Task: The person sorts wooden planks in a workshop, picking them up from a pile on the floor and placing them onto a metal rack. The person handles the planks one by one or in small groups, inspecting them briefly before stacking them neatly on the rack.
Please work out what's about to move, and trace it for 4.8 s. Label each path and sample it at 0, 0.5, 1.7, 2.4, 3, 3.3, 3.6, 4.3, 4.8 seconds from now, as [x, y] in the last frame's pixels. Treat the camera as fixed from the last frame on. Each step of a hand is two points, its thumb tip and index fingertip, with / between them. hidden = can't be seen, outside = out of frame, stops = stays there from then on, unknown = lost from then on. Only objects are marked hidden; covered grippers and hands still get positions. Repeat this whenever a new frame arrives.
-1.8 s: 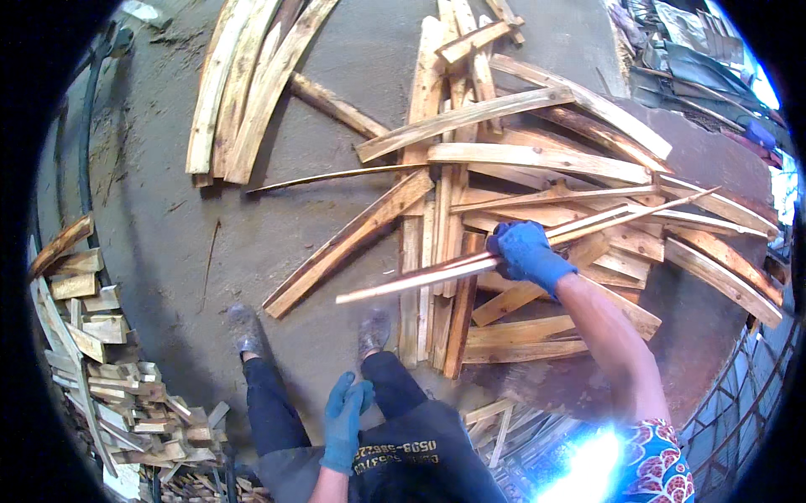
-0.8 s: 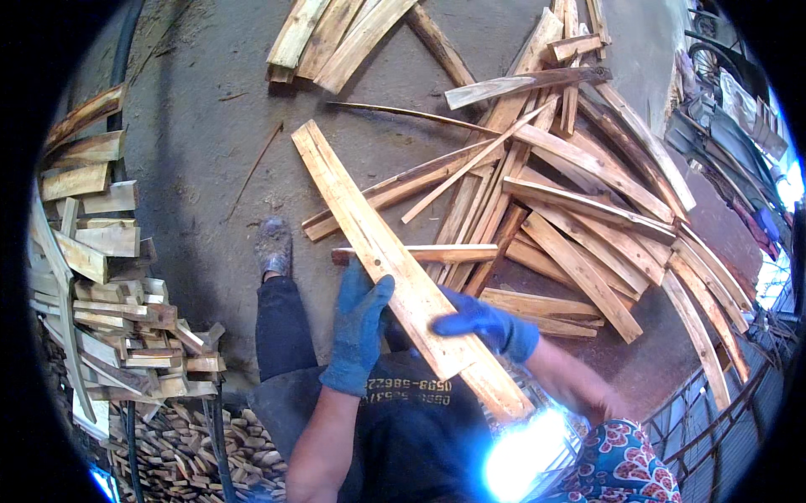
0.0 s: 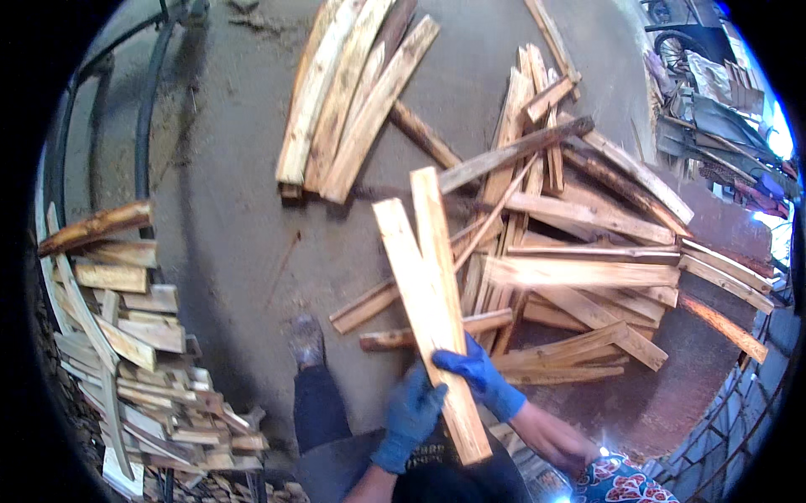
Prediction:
pair of pale planks: [431, 302] [368, 138] [368, 138] [368, 138] [368, 138] hidden hidden hidden hidden
long pale plank with bark edge: [382, 297] [382, 297] [382, 297] [397, 152] [360, 135] stops
plank with orange-brown bark: [403, 337] [403, 337] [403, 337] [403, 337] [434, 349] [408, 199] [405, 174] stops
thin narrow wood strip: [494, 214] [494, 214] [494, 214] [494, 214] [494, 214] [494, 214] [494, 214] [475, 232] [640, 186]
left hand: [440, 386]/[429, 364] [385, 366]/[366, 341] [380, 372]/[384, 356] [372, 365]/[380, 350] [370, 361]/[374, 346] [374, 352]/[380, 338] [385, 353]/[390, 342] [388, 337]/[397, 328] [395, 307]/[403, 294]
right hand: [439, 354]/[438, 329] [385, 210]/[389, 183] [416, 267]/[409, 243] [419, 197]/[423, 170] [458, 359]/[458, 345] [446, 268]/[436, 238] [442, 288]/[446, 274] [435, 219]/[437, 223] [529, 241]/[537, 227]

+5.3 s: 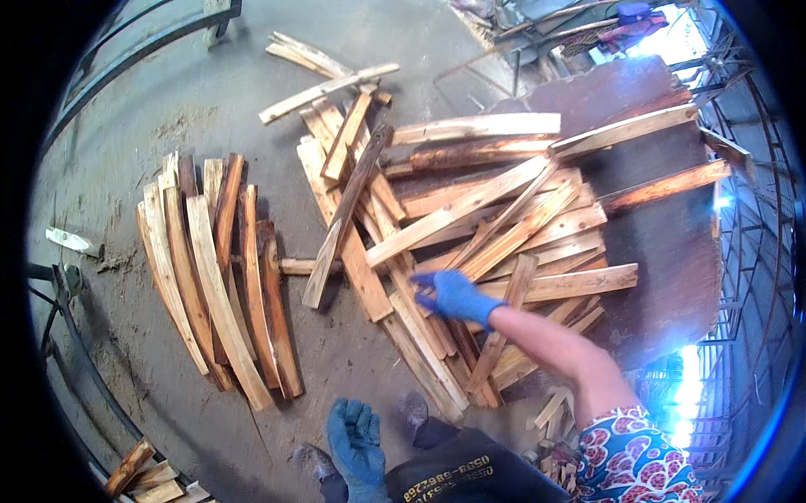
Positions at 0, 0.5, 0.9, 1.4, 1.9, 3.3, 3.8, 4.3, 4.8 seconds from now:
plank with dark bark face: [346, 214] [357, 198] [368, 348] [377, 349] [343, 369] hidden hidden hidden outside
long pale knotty plank: [460, 210] [460, 210] [460, 210] [458, 195] [428, 248] [87, 439] [97, 434] stops
reddish bark-backed slab: [128, 465] [128, 465] [128, 465] [128, 465] [128, 465] [128, 465] [128, 465] [105, 463] [107, 450]
flat pale plank: hidden hidden hidden hidden hidden [149, 494] [147, 494] [135, 495] [122, 464]
left hand: [335, 421]/[339, 405] [348, 435]/[355, 420] [378, 436]/[388, 427] [422, 433]/[425, 426] [431, 430]/[427, 421] outside outside outside outside
right hand: [418, 293]/[414, 276] [314, 289]/[315, 271] [416, 453]/[393, 451] [439, 211]/[426, 199] [448, 247]/[441, 231] [103, 449]/[82, 421] outside/[141, 499] [151, 495]/[126, 491] outside

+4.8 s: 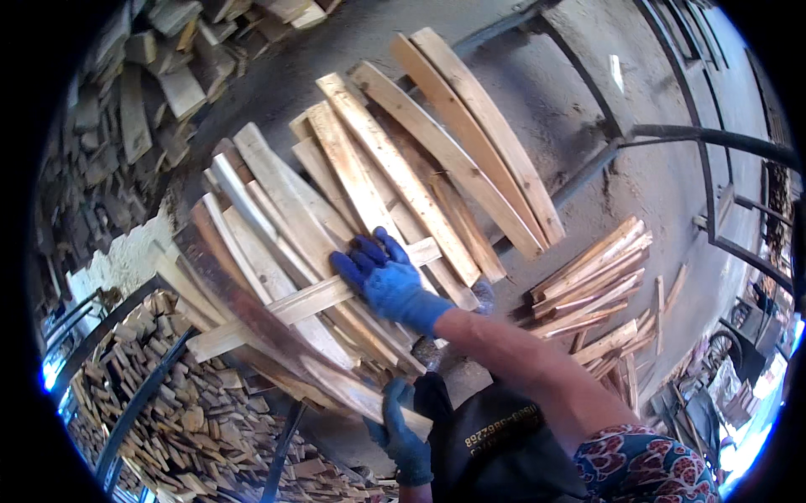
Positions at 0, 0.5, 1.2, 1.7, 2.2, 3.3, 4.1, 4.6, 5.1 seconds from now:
plank with dark bark face: [275, 333] [267, 255] [403, 253] hidden hidden hidden hidden hidden hidden
thin pale slat: [315, 298] [322, 124] [469, 239] hidden hidden hidden hidden hidden hidden
short flat plank: [535, 442] [535, 442] [535, 442] [535, 442] [532, 437] [495, 401] [565, 288] stops
long tan plank: hidden hidden hidden [561, 403] [561, 403] [537, 419] [572, 304] stops
wide pale plank: [591, 344] [591, 344] [591, 344] [591, 344] [591, 344] [591, 344] [572, 334] [549, 396] [510, 405]
pale plank with rough bark edge: hidden hidden hidden [486, 404] [486, 404] [486, 404] [486, 404] [486, 404] [499, 388]
left hand: [390, 402]/[391, 385] [438, 410]/[430, 392] [455, 340]/[446, 320] [447, 384]/[443, 361] [458, 436]/[456, 426] [479, 426]/[474, 418] [496, 366]/[497, 352] [500, 420]/[492, 407] [451, 439]/[442, 430]
right hand: [359, 283]/[338, 259] [386, 233]/[397, 194] [510, 347]/[511, 321] [484, 461]/[485, 454] [525, 433]/[524, 434] [529, 434]/[522, 426] [533, 353]/[542, 358] [489, 435]/[481, 417] [464, 407]/[476, 411]

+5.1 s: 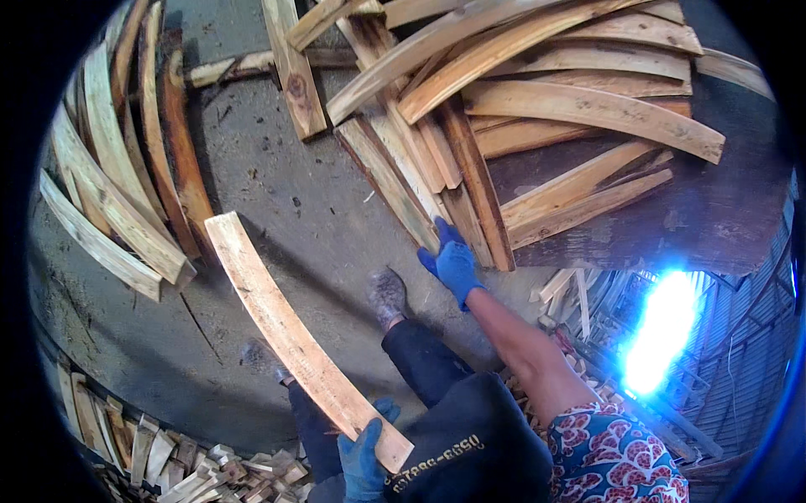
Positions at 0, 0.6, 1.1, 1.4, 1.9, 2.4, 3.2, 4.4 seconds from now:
wide pale plank: [296, 346] [323, 361] [349, 370] [358, 383] [397, 390] [392, 385] [477, 359] [469, 389]
pale plank with rough bark edge: [393, 186] [392, 303] [382, 414] [399, 425] [421, 436] [419, 430] [502, 393] [517, 408]
tan plank with dark streak: [573, 185] [573, 185] [573, 185] [562, 185] [574, 196] [560, 203] [578, 190] [582, 233]
brownish narrow plank: [589, 210] [589, 210] [589, 210] [589, 210] [589, 210] [589, 210] [588, 236] [591, 261]
left hand: [377, 422]/[372, 405] [371, 414]/[379, 393] [401, 432]/[411, 403] [419, 443]/[426, 409] [417, 455]/[420, 419] [412, 447]/[411, 414] [496, 410]/[484, 386] [523, 410]/[515, 388]
right hand: [419, 252]/[441, 221] [428, 349]/[422, 325] [489, 374]/[475, 340] [595, 191]/[578, 159] [627, 204]/[609, 180] [634, 219]/[617, 200] [614, 233]/[600, 224] [657, 268]/[648, 224]

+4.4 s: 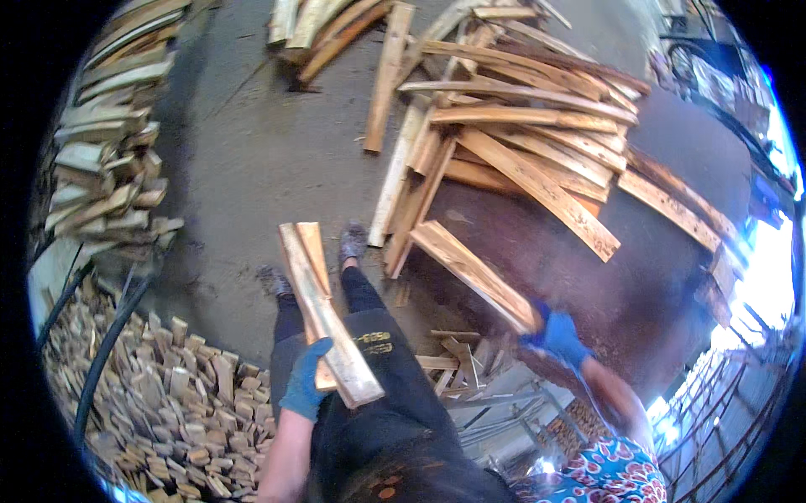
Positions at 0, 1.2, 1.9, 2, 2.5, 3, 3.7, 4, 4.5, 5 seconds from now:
wide pale plank: [315, 264] [296, 295] [295, 312] [271, 303] [133, 384] [150, 474] outside hidden hidden hidden
pale plank with rough bark edge: [327, 321] [301, 291] [302, 309] [290, 313] [137, 380] [146, 472] outside hidden hidden hidden
tan plank with dark streak: [476, 270] [319, 282] [321, 298] [312, 298] [162, 334] [142, 426] [198, 499] hidden hidden hidden
brownish narrow plank: [469, 282] [292, 290] [289, 310] [274, 319] [138, 369] [132, 457] outside hidden hidden hidden
tan plank with speckled end: [542, 191] [542, 191] [542, 191] [542, 191] [542, 191] [542, 191] [542, 191] [542, 191] [542, 191] [497, 231]
left hand: [327, 343]/[334, 335] [304, 304]/[307, 292] [317, 312]/[318, 297] [314, 331]/[304, 306] [243, 470]/[185, 427] outside outside outside [300, 385]/[292, 361] [402, 337]/[385, 307]
right hand: [522, 341]/[533, 303] [321, 288]/[325, 287] [317, 355]/[329, 310] [320, 388]/[325, 330] [192, 407]/[182, 348] outside/[182, 466] [238, 448]/[220, 426] [301, 349]/[292, 319] [530, 253]/[545, 222] [499, 320]/[500, 303]

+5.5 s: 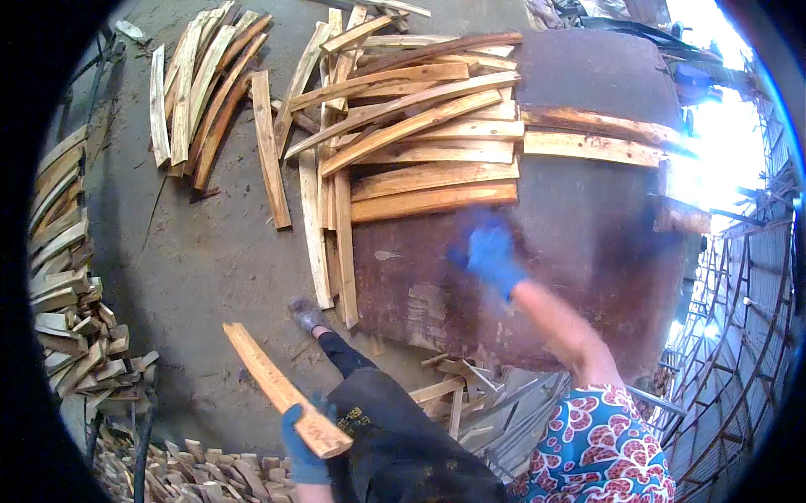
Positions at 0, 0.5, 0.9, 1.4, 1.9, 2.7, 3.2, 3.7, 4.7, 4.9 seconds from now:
tan plank with speckled end: [283, 390] [289, 387] [308, 372] [314, 415] [271, 397] [254, 377] [255, 385] [263, 382] [256, 374] [252, 382]
orange plank with bark edges: [435, 200] [432, 215] [403, 276] [297, 358] [285, 385] [272, 376] [270, 379] [276, 377] [271, 375] [268, 382]
slim brown-backed plank: [345, 249] [345, 249] [345, 249] [345, 249] [345, 249] [299, 220] [207, 164] stops
pale plank with reddish edge: hidden hidden hidden hidden hidden hidden [309, 251] [339, 252] [291, 240] [294, 278]
left hand: [294, 408]/[311, 396] [292, 405]/[308, 395] [321, 401]/[337, 393] [303, 405]/[320, 395] [297, 430]/[311, 421] [288, 424]/[309, 423] [289, 429]/[304, 416] [295, 449]/[294, 444] [288, 440]/[288, 432] [282, 436]/[297, 431]
right hand: [461, 251]/[464, 227] [503, 206]/[524, 188] [447, 342]/[451, 343] [365, 438]/[362, 437] [331, 340]/[342, 338] [308, 264]/[311, 258] [288, 206]/[294, 193] [332, 277]/[348, 274] [283, 298]/[289, 291] [312, 344]/[314, 338]

